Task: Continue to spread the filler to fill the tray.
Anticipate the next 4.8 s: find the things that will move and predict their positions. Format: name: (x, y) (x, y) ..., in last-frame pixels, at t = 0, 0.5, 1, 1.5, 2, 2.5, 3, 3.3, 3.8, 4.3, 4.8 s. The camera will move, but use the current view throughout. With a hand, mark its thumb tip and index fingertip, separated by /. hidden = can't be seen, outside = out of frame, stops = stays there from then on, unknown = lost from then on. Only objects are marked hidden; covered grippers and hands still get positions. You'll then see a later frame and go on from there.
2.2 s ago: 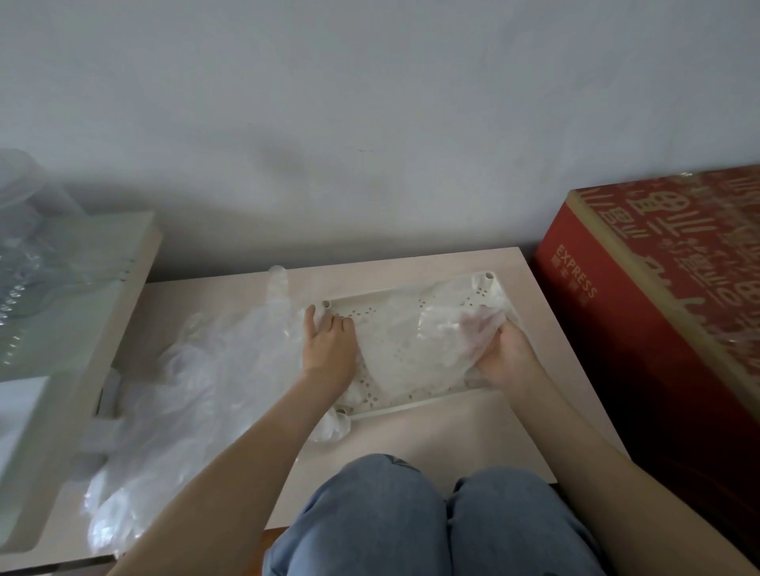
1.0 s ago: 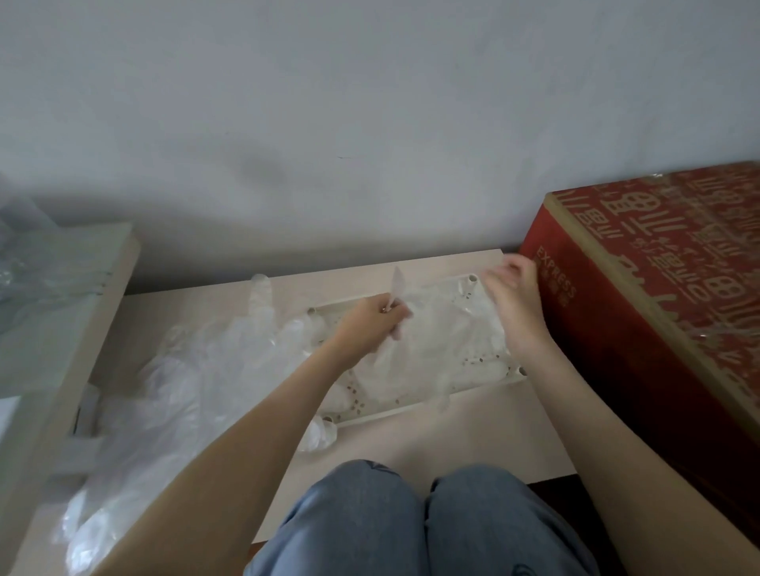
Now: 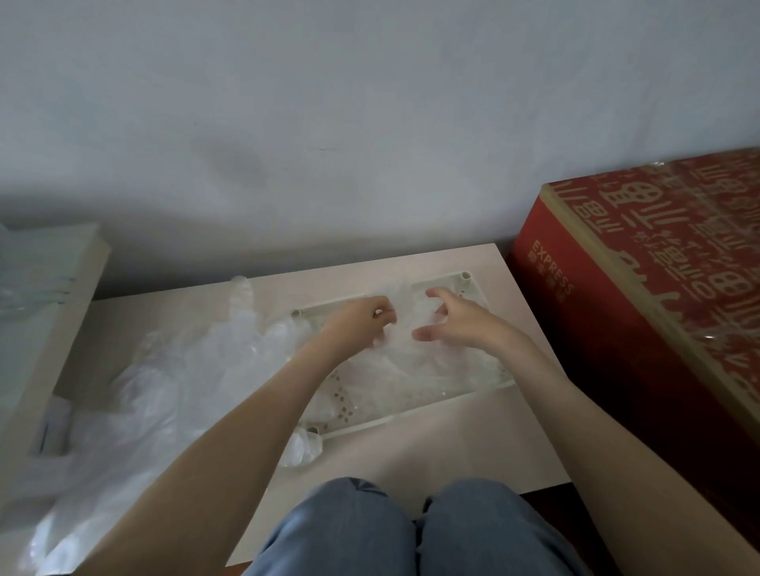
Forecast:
clear plastic glove: (410, 336) (407, 334) (394, 337) (395, 333) (407, 331) (399, 333) (412, 313) (412, 324) (408, 337) (416, 338) (407, 332)
left hand: (389, 312)/(390, 322) (377, 304)/(378, 307) (385, 307)/(371, 296) (398, 293)/(394, 300) (383, 304)/(374, 313) (363, 293)/(357, 307) (376, 272)/(377, 287) (359, 295)/(356, 308) (361, 305)/(347, 275) (400, 354)/(392, 302) (405, 352)/(381, 299)
right hand: (410, 333)/(423, 293) (429, 304)/(436, 296) (404, 292)/(405, 290) (388, 315)/(418, 264) (452, 305)/(440, 311) (433, 294)/(442, 307) (439, 308)/(422, 280) (445, 304)/(431, 274) (450, 328)/(442, 313) (458, 308)/(456, 310) (407, 368)/(402, 372)

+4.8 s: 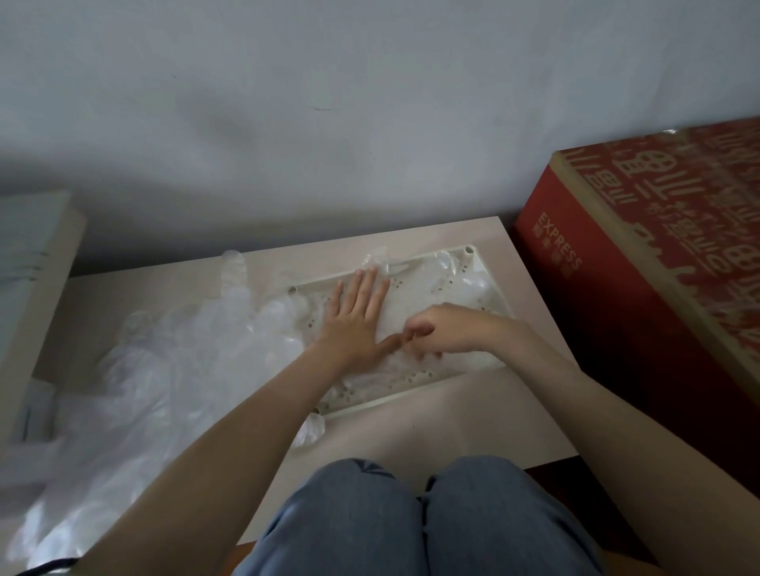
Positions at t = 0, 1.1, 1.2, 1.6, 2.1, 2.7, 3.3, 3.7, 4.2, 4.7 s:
clear plastic glove: (410, 309) (393, 322) (391, 321) (390, 316) (403, 322) (409, 321) (400, 318) (396, 316) (400, 314) (404, 315)
left hand: (407, 330)/(382, 274) (366, 299)/(342, 276) (366, 300)/(342, 275) (364, 309)/(355, 282) (400, 329)/(398, 288) (390, 301)/(369, 278) (373, 288)/(359, 271) (381, 288)/(362, 267) (378, 289)/(373, 267) (389, 292)/(386, 277)
right hand: (410, 346)/(405, 350) (412, 297)/(393, 280) (411, 294)/(392, 273) (407, 284)/(395, 254) (391, 338)/(396, 284) (429, 314)/(437, 278) (390, 272)/(393, 277) (383, 274)/(388, 267) (400, 258)/(404, 259) (411, 276)/(410, 262)

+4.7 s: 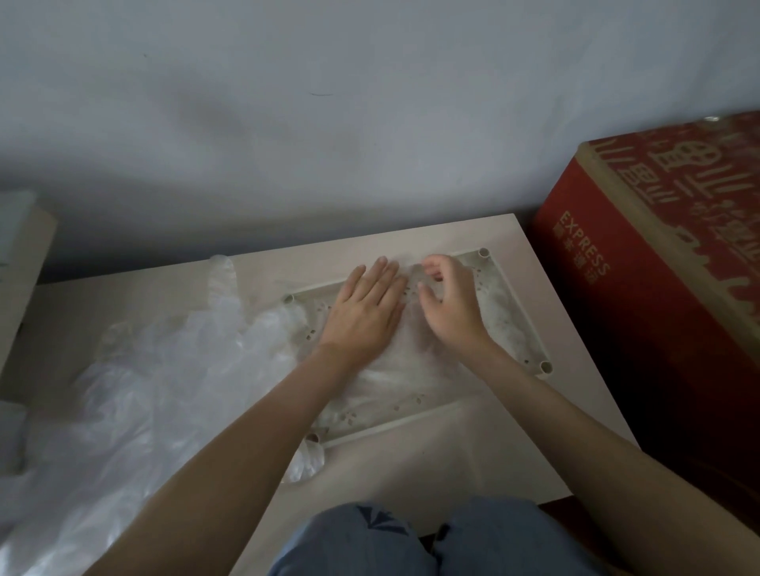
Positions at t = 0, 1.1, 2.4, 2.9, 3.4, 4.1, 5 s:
clear plastic glove: (413, 327) (440, 334) (427, 332) stops
clear plastic glove: hidden hidden (233, 395) (195, 424) (221, 414) (230, 385) (196, 401)
left hand: (396, 300)/(393, 282) (411, 342)/(402, 292) (212, 398)/(201, 390) (182, 353)/(180, 373) (227, 368)/(212, 365) (218, 403)/(214, 405) (157, 349)/(174, 346)
right hand: (421, 283)/(420, 266) (494, 300)/(483, 267) (265, 411)/(258, 352) (173, 400)/(202, 349) (245, 353)/(249, 363) (252, 366)/(258, 366) (177, 386)/(201, 337)

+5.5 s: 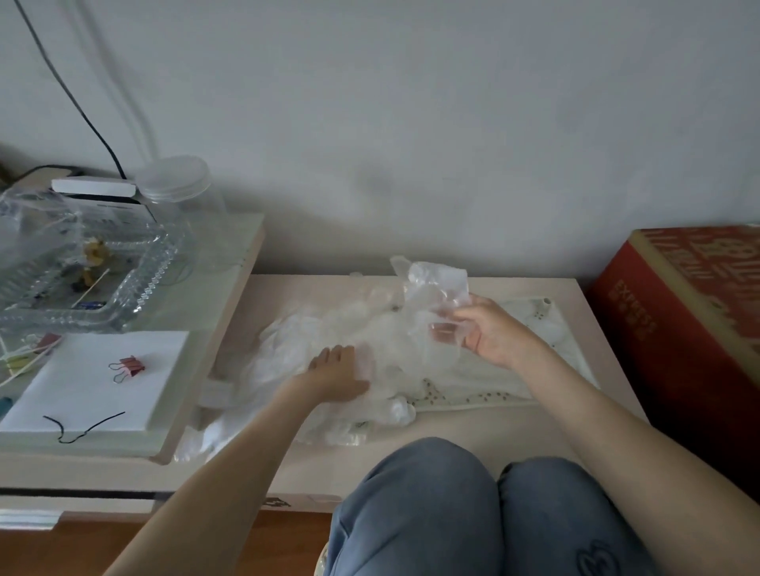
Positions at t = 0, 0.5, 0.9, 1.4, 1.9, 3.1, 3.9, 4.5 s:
clear plastic glove: (422, 315) (482, 316) (498, 324) (496, 317) (484, 336) (497, 327) (488, 327) (490, 348)
left hand: (367, 373)/(346, 347) (465, 300)/(453, 325) (472, 307)/(466, 312) (467, 313)/(481, 319) (445, 313)/(436, 319) (485, 313)/(475, 308) (449, 316)/(438, 318) (467, 342)/(469, 318)
right hand: (440, 317)/(433, 299) (501, 307)/(490, 284) (518, 319)/(510, 296) (509, 325)/(498, 303) (524, 344)/(531, 321) (495, 331)/(492, 323) (532, 293)/(541, 300) (488, 346)/(487, 341)

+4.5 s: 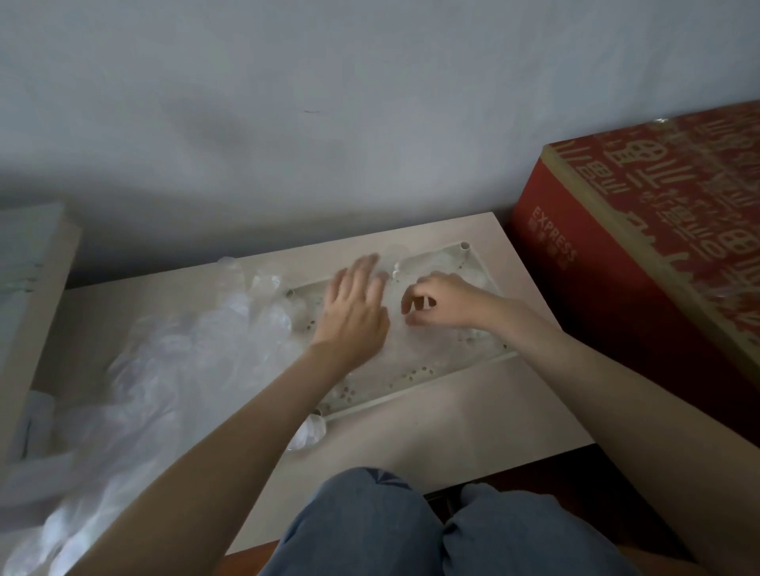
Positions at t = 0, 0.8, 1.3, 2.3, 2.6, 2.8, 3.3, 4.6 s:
clear plastic glove: (404, 321) (421, 315) (410, 317) (404, 319) (418, 311) (418, 311) (418, 311) hidden
clear plastic glove: hidden hidden hidden hidden hidden (248, 367) (198, 375) (290, 307)
left hand: (378, 318)/(377, 287) (399, 340)/(391, 293) (400, 339)/(389, 294) (367, 317)/(368, 279) (271, 343)/(237, 325) (224, 354)/(222, 365) (195, 317)/(209, 345) (235, 310)/(239, 292)
right hand: (403, 317)/(402, 310) (462, 299)/(465, 311) (396, 340)/(388, 301) (435, 313)/(428, 275) (336, 327)/(326, 297) (279, 349)/(272, 332) (202, 324)/(230, 309) (331, 302)/(339, 311)

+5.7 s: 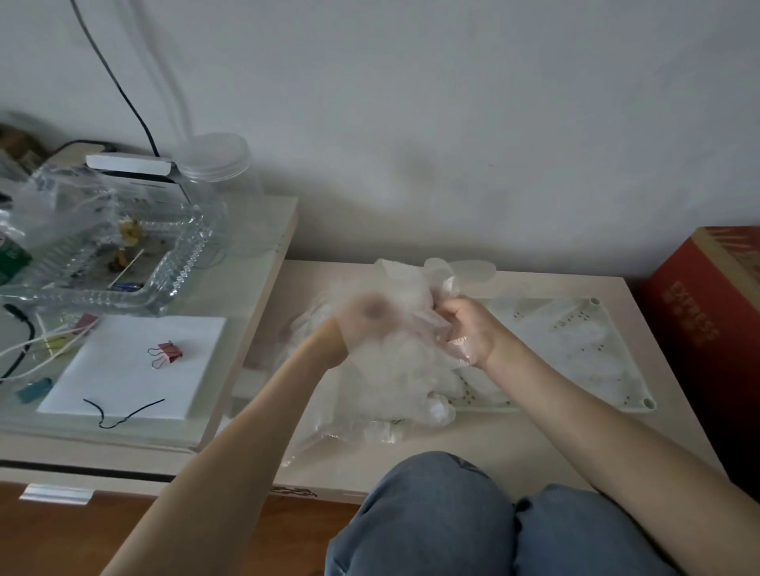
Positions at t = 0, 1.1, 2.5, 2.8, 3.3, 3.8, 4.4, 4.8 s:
clear plastic glove: (410, 315) (512, 340) (533, 346) (542, 348) (549, 344) (541, 343) (545, 350) (534, 346)
left hand: (393, 321)/(395, 315) (491, 303)/(488, 309) (500, 296)/(485, 301) (528, 324)/(524, 303) (523, 346)/(528, 319) (524, 355)/(518, 316) stops
right hand: (433, 317)/(417, 300) (532, 302)/(520, 307) (570, 322)/(567, 330) (559, 323)/(557, 330) (596, 297)/(598, 315) (559, 346)/(588, 325) (605, 341)/(596, 338) (535, 363)/(535, 331)

